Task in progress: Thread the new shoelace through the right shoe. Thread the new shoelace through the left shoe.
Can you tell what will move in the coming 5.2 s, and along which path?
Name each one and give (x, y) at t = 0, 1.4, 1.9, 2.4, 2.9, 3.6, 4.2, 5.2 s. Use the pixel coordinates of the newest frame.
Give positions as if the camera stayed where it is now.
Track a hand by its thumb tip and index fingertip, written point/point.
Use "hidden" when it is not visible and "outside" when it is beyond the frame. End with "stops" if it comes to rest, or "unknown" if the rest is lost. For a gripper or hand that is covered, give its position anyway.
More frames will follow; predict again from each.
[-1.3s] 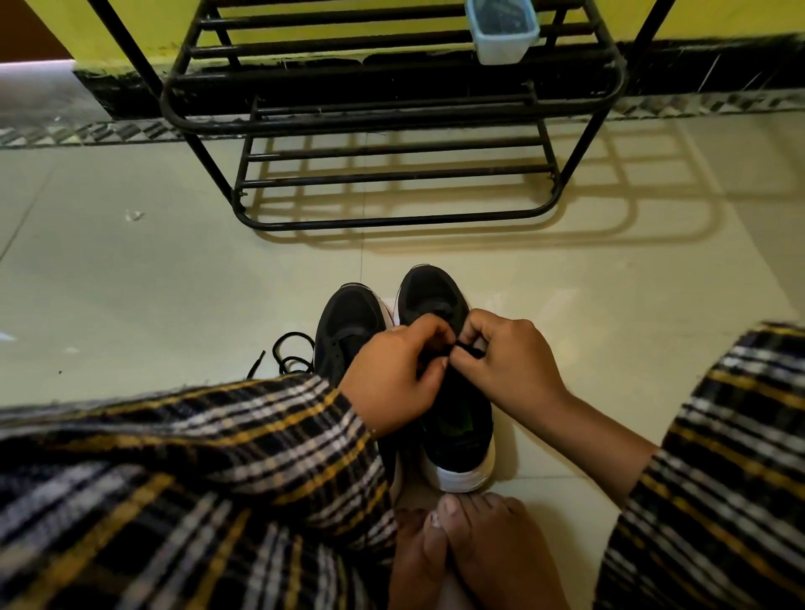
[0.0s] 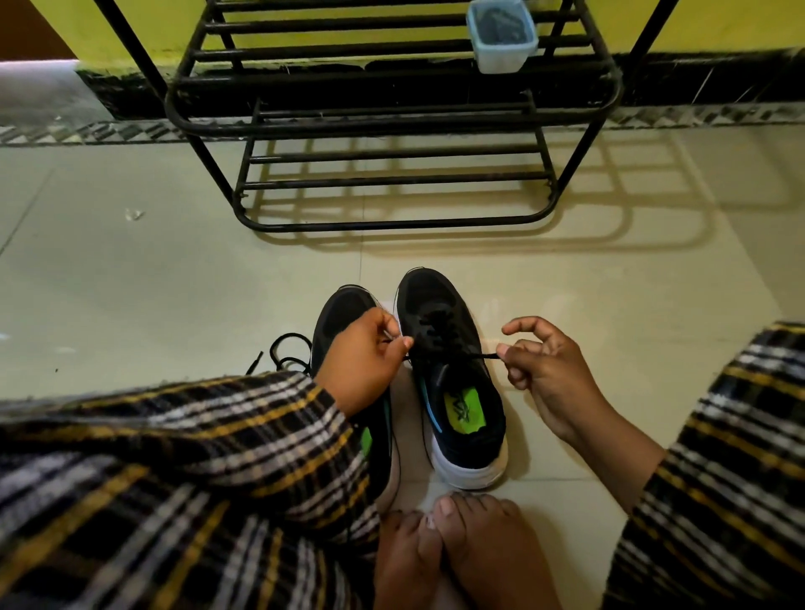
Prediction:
black sneaker with white sole: (450, 377) (505, 366) (508, 359) stops
black sneaker with white sole: (356, 396) (356, 396) (345, 409) (393, 389) (400, 370) stops
black shoelace: (286, 357) (286, 357) (286, 357) (292, 372) (306, 382) (345, 354) (395, 181) (389, 125)
black shoelace: (449, 350) (499, 333) (504, 338) stops
left hand: (407, 335)/(397, 339) (496, 378)/(487, 342) (350, 428)/(345, 386) (287, 379)/(278, 364) (284, 392)/(279, 386) (344, 334)/(358, 331) (302, 142)/(338, 130) outside
right hand: (498, 348)/(505, 336) (532, 381)/(543, 363) (367, 460)/(365, 400) (415, 422)/(394, 382) (417, 426)/(391, 386) (365, 326)/(361, 270) (433, 120)/(460, 170) outside/(393, 2)

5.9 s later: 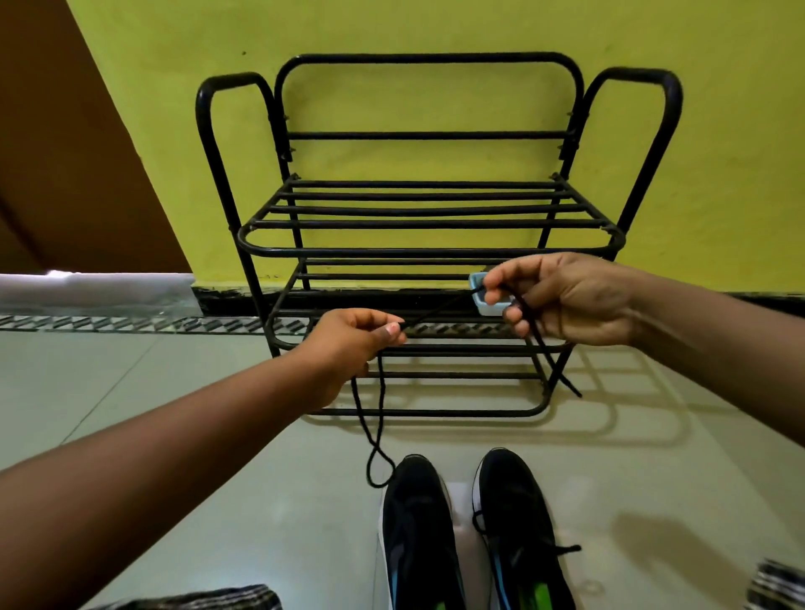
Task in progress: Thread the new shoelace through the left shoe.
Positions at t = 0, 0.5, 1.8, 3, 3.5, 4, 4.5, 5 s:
black shoelace: (400, 333) (393, 358) (452, 393) (517, 353) (445, 369) (462, 372) (425, 401) (403, 391)
left hand: (393, 325)/(406, 323) (393, 352)/(401, 355) (443, 305)/(450, 301) (366, 315)/(378, 318) (421, 329)/(431, 341) (401, 346)/(400, 354) (376, 338)/(379, 348) (416, 337)/(422, 353)
right hand: (511, 310)/(481, 292) (528, 243)/(510, 249) (449, 313)/(441, 320) (517, 347)/(521, 369) (432, 350)/(439, 376) (470, 364)/(477, 390) (475, 368)/(485, 391) (449, 344)/(450, 360)

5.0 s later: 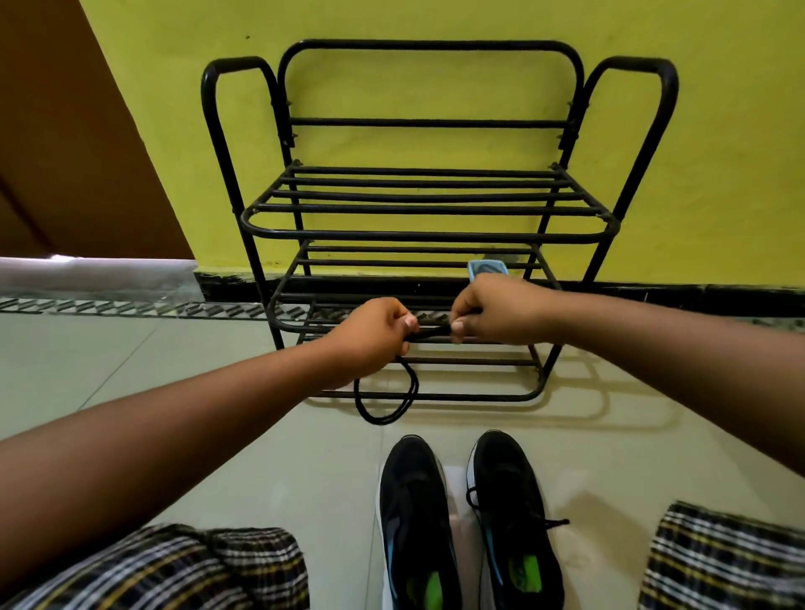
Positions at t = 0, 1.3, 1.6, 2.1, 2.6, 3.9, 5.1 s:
black shoelace: (401, 365) (364, 445) (366, 451) (368, 450) (372, 466) (368, 451) (366, 450)
left hand: (415, 315)/(419, 331) (391, 471)/(386, 472) (390, 475)/(386, 487) (399, 475)/(397, 482) (367, 445)/(378, 455) (400, 490)/(391, 468) (399, 491)/(402, 464)
right hand: (446, 321)/(447, 338) (439, 441)/(434, 452) (421, 480)/(418, 487) (411, 501)/(412, 503) (420, 499)/(411, 498) (412, 500)/(410, 498) (458, 457)/(453, 461)

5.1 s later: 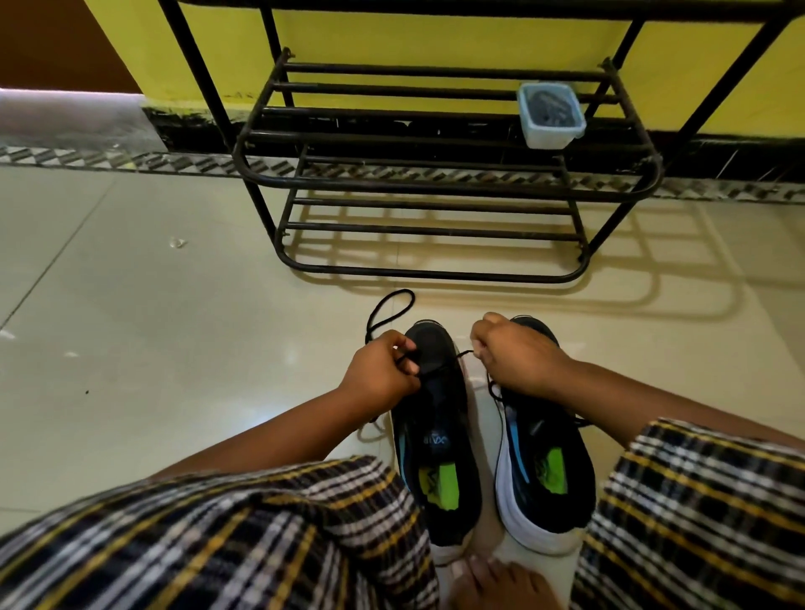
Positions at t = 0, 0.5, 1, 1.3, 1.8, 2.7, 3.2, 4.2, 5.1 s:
left hand: (412, 382)/(417, 354) (435, 362)/(432, 357) (423, 359)/(424, 365) (435, 371)/(425, 370) (430, 370)/(434, 368) (434, 375)/(435, 376) (428, 381)/(435, 385) (442, 377)/(446, 376) (441, 383)/(448, 383)
right hand: (484, 348)/(479, 353) (437, 363)/(449, 367) (433, 405)/(463, 409) (440, 405)/(465, 411) (445, 401)/(465, 408) (452, 394)/(470, 410) (456, 396)/(473, 413) (449, 406)/(474, 420) (451, 405)/(474, 417)

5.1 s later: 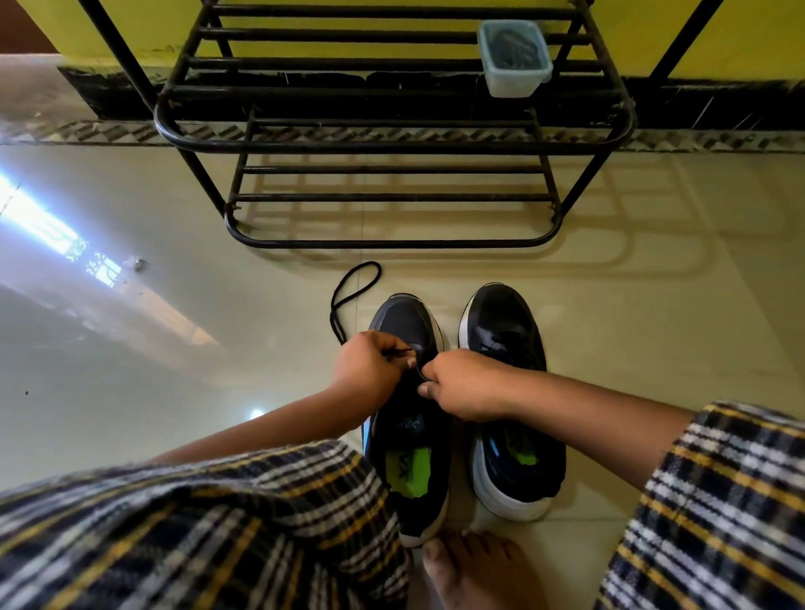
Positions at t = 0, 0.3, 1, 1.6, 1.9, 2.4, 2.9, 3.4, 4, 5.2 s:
black shoelace: (338, 323) (338, 325) (338, 324) (339, 328) (338, 326) (338, 326) (336, 326) (426, 325) (433, 350) (363, 302)
left hand: (409, 360)/(417, 359) (407, 357)/(413, 362) (407, 358)/(415, 363) (411, 365)/(424, 358) (410, 356)/(415, 358) (405, 344)/(412, 346) (421, 350)/(419, 323) (420, 360)/(416, 333) (418, 360)/(425, 340) outside
right hand: (419, 383)/(442, 394) (418, 383)/(441, 392) (418, 384)/(442, 393) (407, 369)/(439, 391) (431, 351)/(432, 354) (428, 329)/(430, 338) (425, 305)/(426, 312) (457, 209)/(452, 219) (454, 354)/(469, 359) outside/(529, 59)

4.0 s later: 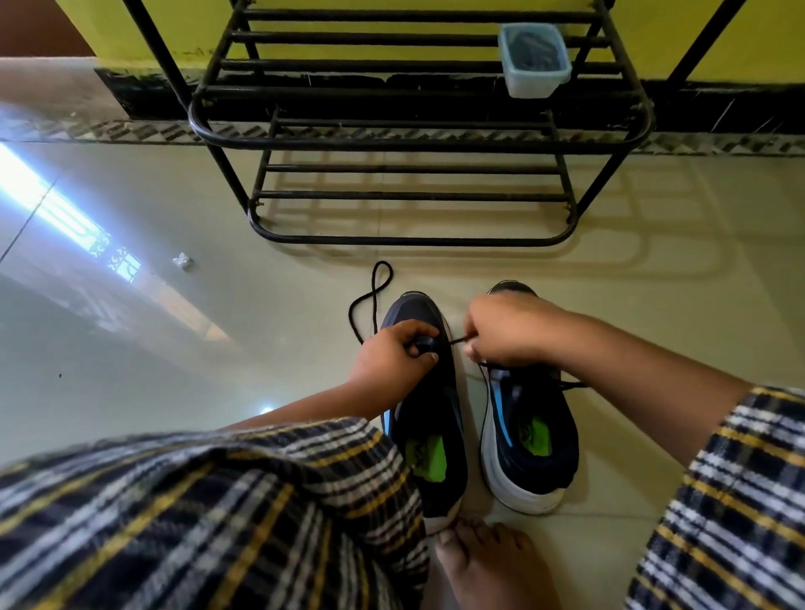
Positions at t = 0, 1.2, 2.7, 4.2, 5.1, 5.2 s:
black shoelace: (449, 342) (394, 280) (532, 146) hidden hidden hidden
left hand: (433, 352)/(441, 333) outside unknown
right hand: (469, 346)/(484, 352) outside/(556, 55) unknown

